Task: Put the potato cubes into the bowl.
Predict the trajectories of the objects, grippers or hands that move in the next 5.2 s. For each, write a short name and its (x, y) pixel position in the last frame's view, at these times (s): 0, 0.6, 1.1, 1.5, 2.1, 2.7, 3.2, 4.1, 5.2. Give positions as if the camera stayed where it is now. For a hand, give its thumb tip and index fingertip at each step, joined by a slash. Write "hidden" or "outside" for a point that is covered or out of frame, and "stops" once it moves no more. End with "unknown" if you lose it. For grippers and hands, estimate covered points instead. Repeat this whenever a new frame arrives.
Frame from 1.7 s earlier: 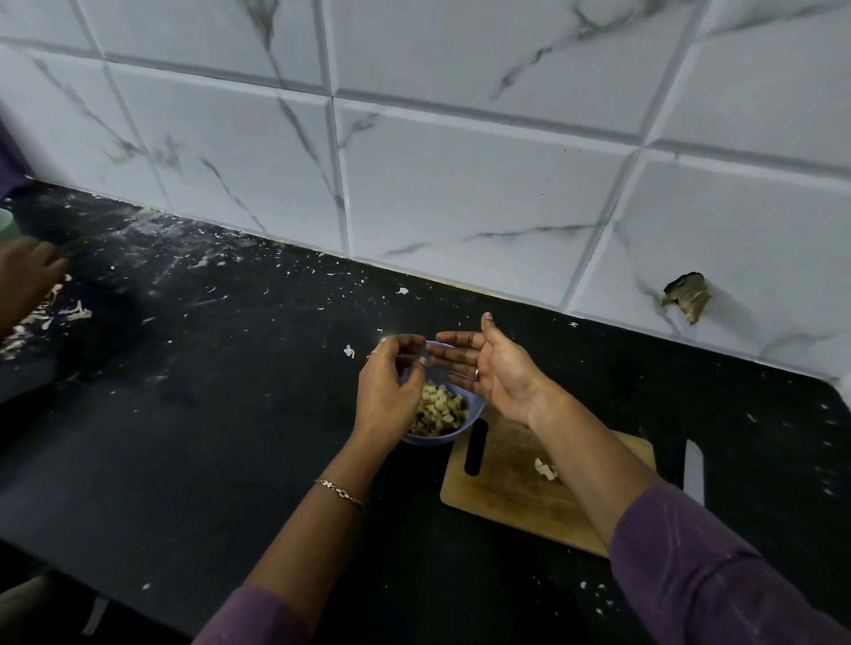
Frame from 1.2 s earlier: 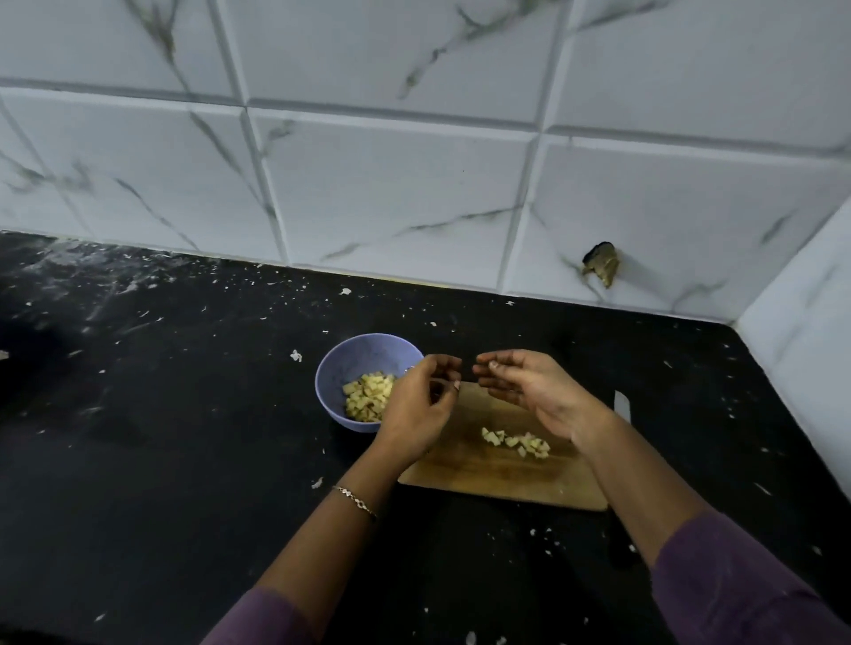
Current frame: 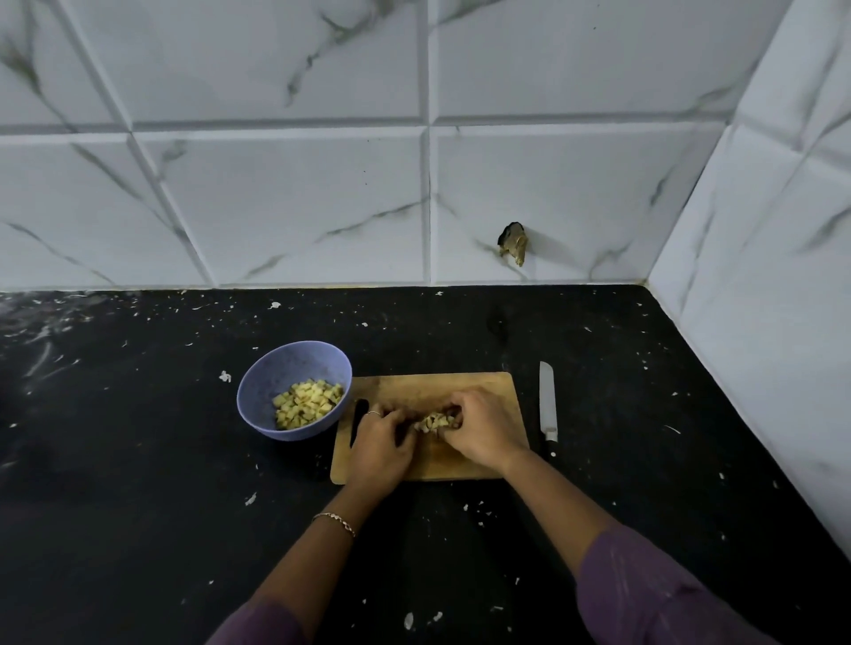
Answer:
handful of potato cubes: (437, 422) (435, 423) (435, 425) hidden hidden (370, 345) hidden hidden hidden
left hand: (416, 423)/(416, 410) (402, 416)/(409, 405) (398, 411)/(404, 391) (399, 413)/(401, 395) (397, 411)/(400, 393) (366, 342)/(356, 325) (259, 360)/(262, 346) (375, 370)/(375, 342) (413, 411)/(411, 405)
right hand: (438, 425)/(440, 400) (418, 435)/(423, 395) (420, 427)/(425, 403) (418, 414)/(417, 410) (419, 396)/(417, 397) (359, 312)/(356, 332) (289, 336)/(287, 355) (403, 350)/(391, 350) (437, 426)/(424, 389)

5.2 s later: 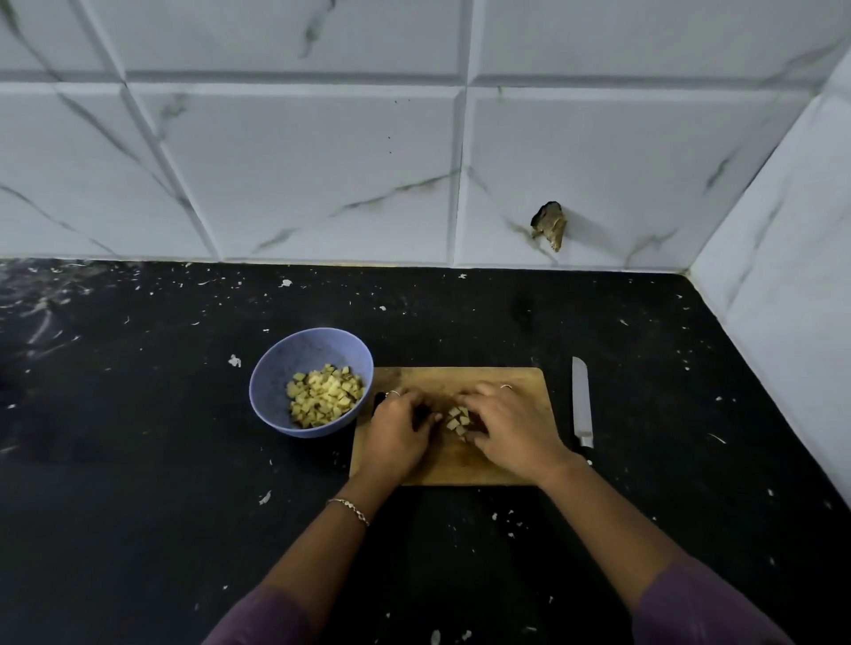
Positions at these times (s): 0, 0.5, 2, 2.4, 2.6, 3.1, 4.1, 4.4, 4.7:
handful of potato cubes: (459, 420) (452, 417) (336, 344) hidden hidden hidden hidden hidden hidden
left hand: (436, 409)/(434, 401) (428, 412)/(427, 411) (303, 342)/(307, 328) (300, 352)/(303, 341) (301, 352)/(305, 340) (307, 353)/(310, 338) (427, 421)/(426, 392) (424, 425)/(426, 395) (423, 425)/(423, 398)
right hand: (463, 427)/(449, 386) (463, 431)/(432, 406) (338, 344)/(329, 338) (334, 352)/(325, 343) (334, 346)/(321, 341) (343, 349)/(342, 339) (470, 433)/(438, 402) (459, 423)/(440, 415) (461, 401)/(450, 396)

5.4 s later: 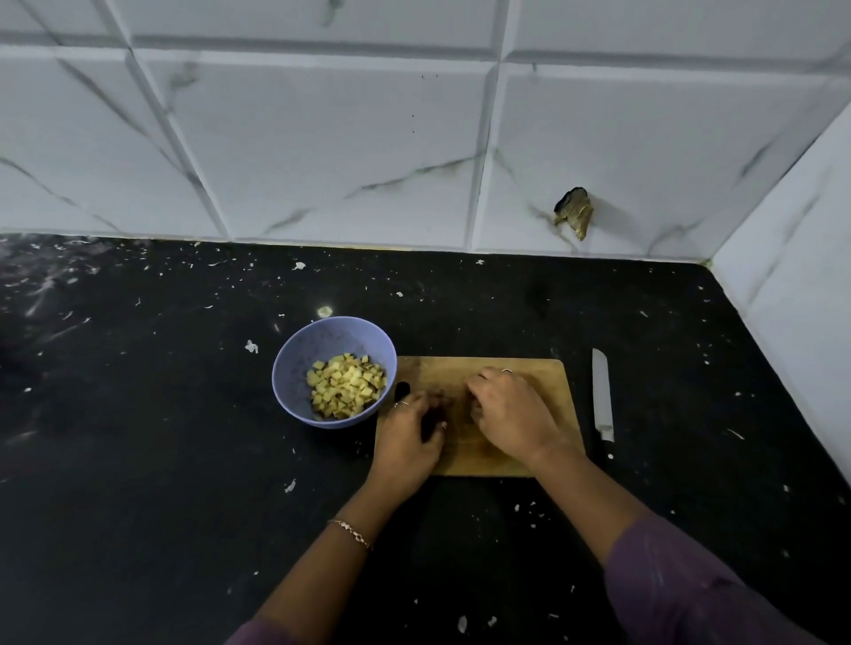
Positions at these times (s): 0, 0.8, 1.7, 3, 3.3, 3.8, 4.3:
wooden cutting board: (476, 416) (476, 416) (476, 416) (480, 417) (476, 418) (477, 413) (475, 379)
black-handled knife: (604, 419) (604, 419) (604, 419) (608, 424) (507, 421) (491, 402) (491, 402)
few potato cubes: (441, 374) (387, 342) hidden hidden hidden hidden hidden
left hand: (443, 420)/(448, 398) (341, 347)/(335, 328) (374, 357)/(378, 335) (478, 476)/(430, 388) (462, 477)/(424, 395) (454, 469)/(443, 402) (455, 426)/(456, 371)
right hand: (470, 396)/(461, 389) (393, 336)/(379, 334) (414, 346)/(402, 337) (605, 445)/(619, 423) (530, 439)/(526, 411) (555, 406)/(573, 399) (576, 361)/(577, 362)

